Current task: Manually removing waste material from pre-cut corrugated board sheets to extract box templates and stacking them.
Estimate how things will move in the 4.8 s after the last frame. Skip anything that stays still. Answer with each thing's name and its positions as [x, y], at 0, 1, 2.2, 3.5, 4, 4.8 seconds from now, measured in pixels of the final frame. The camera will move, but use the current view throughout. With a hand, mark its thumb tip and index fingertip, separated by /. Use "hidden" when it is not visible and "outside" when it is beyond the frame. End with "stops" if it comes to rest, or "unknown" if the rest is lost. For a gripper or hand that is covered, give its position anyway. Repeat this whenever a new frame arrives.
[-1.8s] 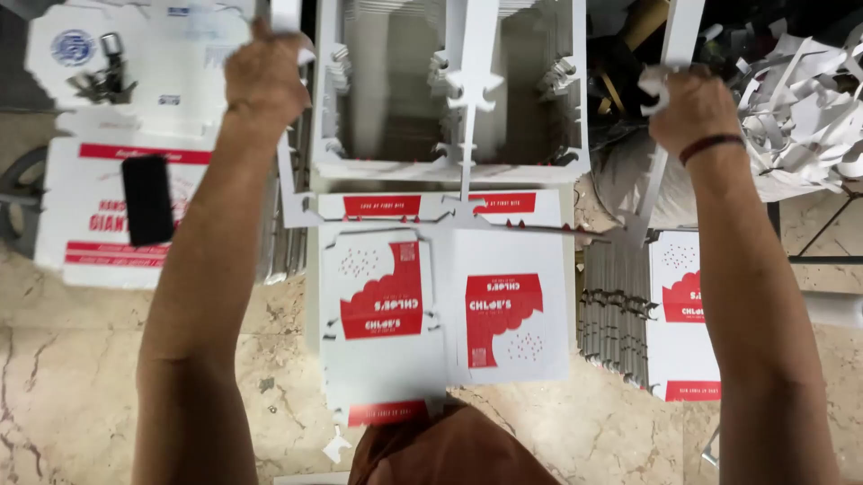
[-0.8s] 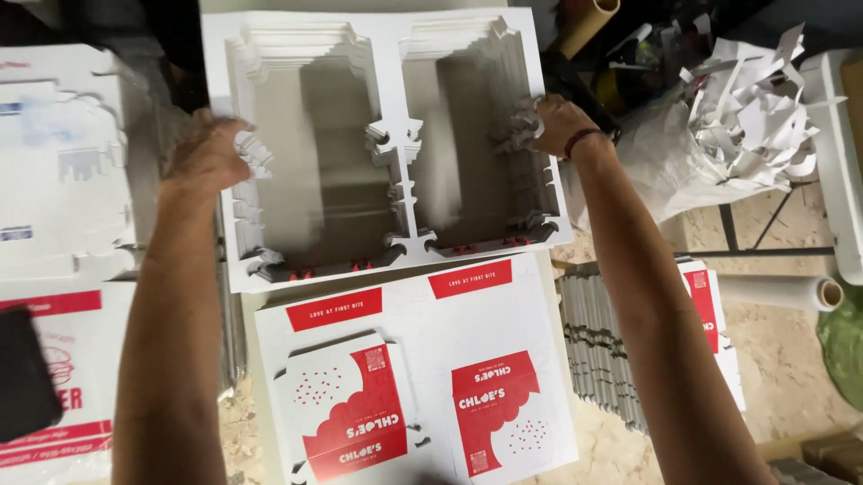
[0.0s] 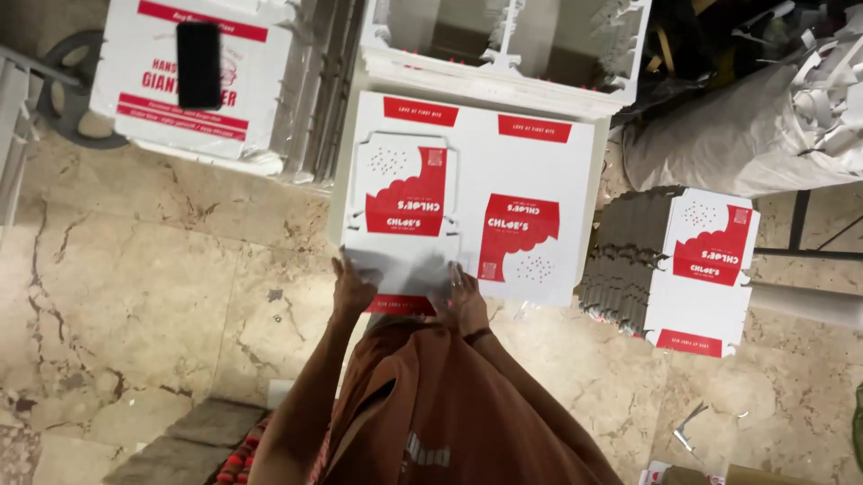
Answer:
red and white Chloe's box template: [403, 224] [770, 262] [708, 262] stops
pre-cut Chloe's printed board sheet: [475, 199] [475, 199] [455, 193] [460, 188] [450, 207] [493, 190]
left hand: [383, 277]/[348, 251] [676, 325]/[673, 305] [370, 246]/[331, 240] [338, 223]/[333, 215] [325, 233]/[323, 222] [231, 130]/[265, 178]
right hand: [431, 301]/[451, 262] [805, 336]/[825, 340] [709, 290]/[706, 292] [547, 268]/[560, 275] [504, 341]/[514, 304] [806, 206]/[730, 213]

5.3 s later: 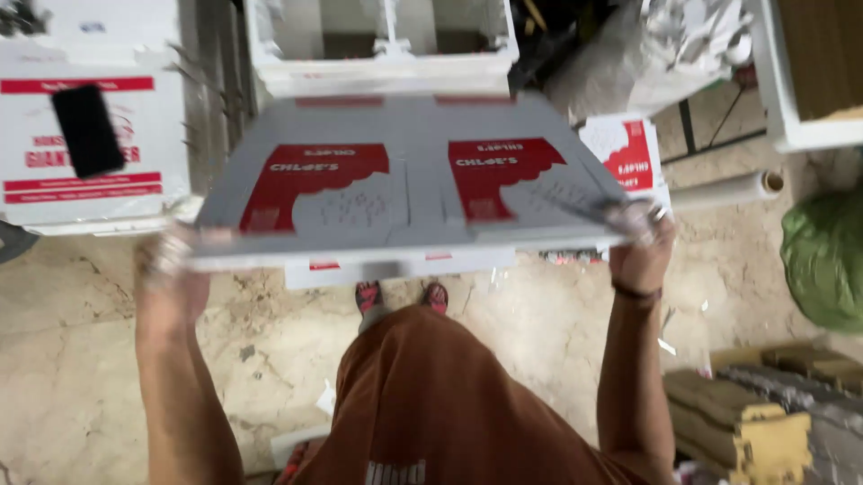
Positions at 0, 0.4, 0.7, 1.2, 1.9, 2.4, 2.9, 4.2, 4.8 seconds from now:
pre-cut Chloe's printed board sheet: [411, 182] [393, 228] [395, 222] [402, 223] [382, 223] [392, 225] [412, 210] [401, 227] [399, 230]
left hand: [185, 229]/[193, 211] [311, 325]/[279, 302] [451, 290]/[451, 238] [496, 244]/[511, 231] [475, 232]/[489, 196] [480, 221]/[482, 173] [499, 217]/[484, 165] [374, 289]/[398, 244] [333, 276]/[363, 243]
right hand: [633, 209]/[633, 211] [506, 291]/[509, 284] [494, 298]/[493, 302] [498, 297]/[507, 298] [505, 224]/[500, 244] [511, 212]/[509, 235] [540, 186]/[531, 218] [395, 306]/[399, 313] [342, 355]/[343, 342]

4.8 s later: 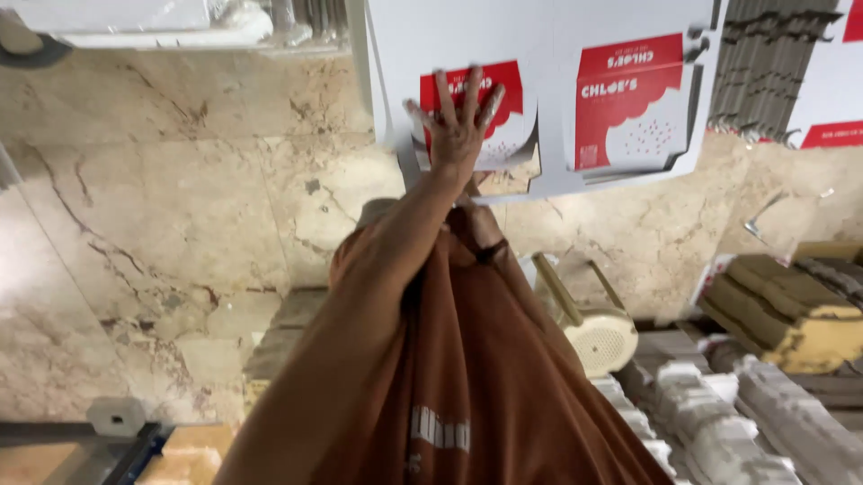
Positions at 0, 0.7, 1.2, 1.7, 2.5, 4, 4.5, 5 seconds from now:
pre-cut Chloe's printed board sheet: [546, 61] [556, 50] [571, 40] [544, 34] [540, 42] [551, 18] [547, 27] [541, 41]
left hand: [444, 122]/[500, 81] [420, 125]/[418, 142] [405, 128]/[435, 135] [395, 99]/[421, 109] [409, 64]/[410, 64] [515, 53]/outside [515, 57]/outside [533, 52]/[518, 79]
right hand: [444, 219]/[445, 204] [449, 151]/[468, 169] [436, 128]/[457, 149] [400, 99]/[442, 107] [440, 96]/[463, 107] [536, 108]/[547, 108] [558, 73]/[551, 100] [535, 103]/[538, 115]

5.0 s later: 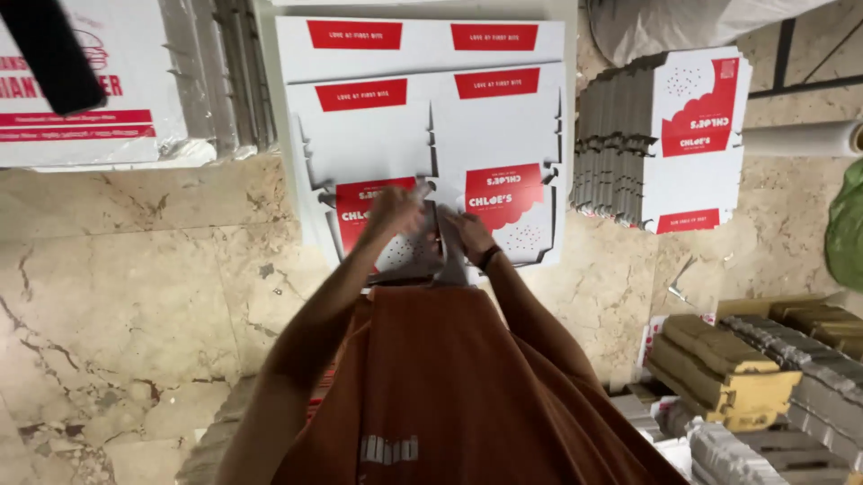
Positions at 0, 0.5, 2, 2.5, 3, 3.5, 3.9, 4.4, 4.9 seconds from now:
pre-cut Chloe's printed board sheet: [431, 175] [441, 171] [449, 178] [433, 178] [450, 226] [433, 175] [426, 164] [430, 152] [418, 156]
left hand: [422, 186]/[418, 202] [464, 186]/[451, 209] [409, 318]/[413, 301] [412, 114]/[409, 74] [376, 188]/[382, 153] [402, 273]/[430, 269] [370, 264]/[385, 267] [323, 251]/[303, 239] [478, 222]/[496, 189]
right hand: [431, 219]/[440, 225] [458, 180]/[475, 202] [513, 233]/[511, 238] [476, 252]/[459, 245] [552, 289]/[556, 285] [460, 138]/[473, 105] [522, 155]/[543, 135] [542, 220]/[542, 218] [535, 212]/[545, 211]

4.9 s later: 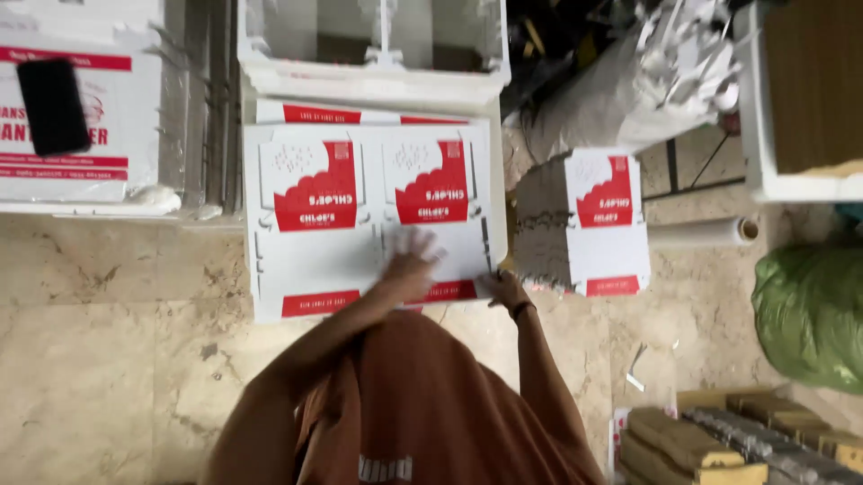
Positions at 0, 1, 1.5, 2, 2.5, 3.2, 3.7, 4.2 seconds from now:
pre-cut Chloe's printed board sheet: [371, 218] [378, 208] [369, 206] [371, 210] [370, 211] [364, 209] [367, 207] [361, 203]
left hand: [423, 278]/[440, 247] [469, 266]/[480, 250] [466, 271]/[479, 240] [457, 270]/[477, 244] [411, 280]/[438, 272] [410, 266]/[438, 260] [407, 263]/[441, 252] [409, 251]/[442, 256]
right hand: [477, 273]/[488, 274] [480, 269]/[491, 283] [478, 272]/[489, 287] [489, 276]/[500, 286] [415, 297]/[415, 305] [409, 289]/[404, 297] [383, 300]/[387, 306] [380, 265]/[384, 289]

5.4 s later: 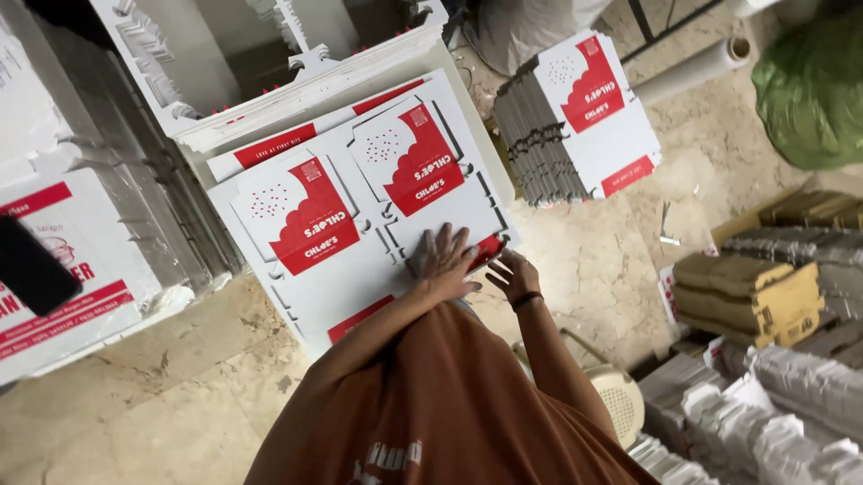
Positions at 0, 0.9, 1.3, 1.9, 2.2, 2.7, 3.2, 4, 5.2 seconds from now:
pre-cut Chloe's printed board sheet: [367, 222] [409, 218] [399, 216] [381, 215] [381, 219] [373, 215] [354, 240] [373, 234] [380, 226]
red and white Chloe's box template: [429, 186] [447, 182] [507, 186] [707, 63] [605, 112] [600, 120] stops
left hand: [478, 284]/[475, 246] [515, 261]/[491, 275] [519, 261]/[500, 270] [518, 248]/[507, 239] [408, 284]/[390, 268] [328, 333]/[303, 338] [373, 360]/[377, 330] [395, 293]/[383, 295] [392, 278]/[361, 233]
right hand: [504, 246]/[506, 249] [503, 218]/[500, 221] [573, 196]/[574, 200] [757, 131]/[745, 120] [645, 150]/[645, 165] [600, 229]/[593, 226] [400, 347]/[412, 347] [387, 337]/[373, 324] [410, 282]/[414, 296]

